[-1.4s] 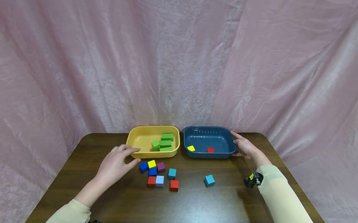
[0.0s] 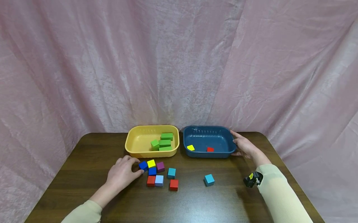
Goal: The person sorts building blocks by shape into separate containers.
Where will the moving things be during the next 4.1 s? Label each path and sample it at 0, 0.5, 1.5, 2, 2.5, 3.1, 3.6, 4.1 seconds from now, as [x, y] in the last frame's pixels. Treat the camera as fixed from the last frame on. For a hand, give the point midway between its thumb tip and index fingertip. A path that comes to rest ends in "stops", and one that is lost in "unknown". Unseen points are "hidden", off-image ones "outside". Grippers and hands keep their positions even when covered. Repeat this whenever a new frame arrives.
dark blue cube: [143, 166] [143, 166] [142, 167] [139, 168] [139, 168] [144, 162] [151, 156] [162, 151]
left hand: [140, 167] [140, 168] [139, 167] [136, 168] [137, 168] [141, 163] [149, 157] [158, 152]

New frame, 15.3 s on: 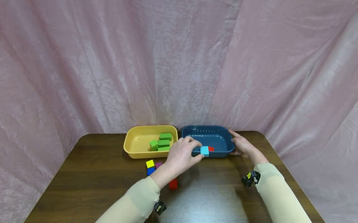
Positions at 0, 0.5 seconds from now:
teal cube: [205, 151] [199, 140]
left hand: [201, 151] [195, 141]

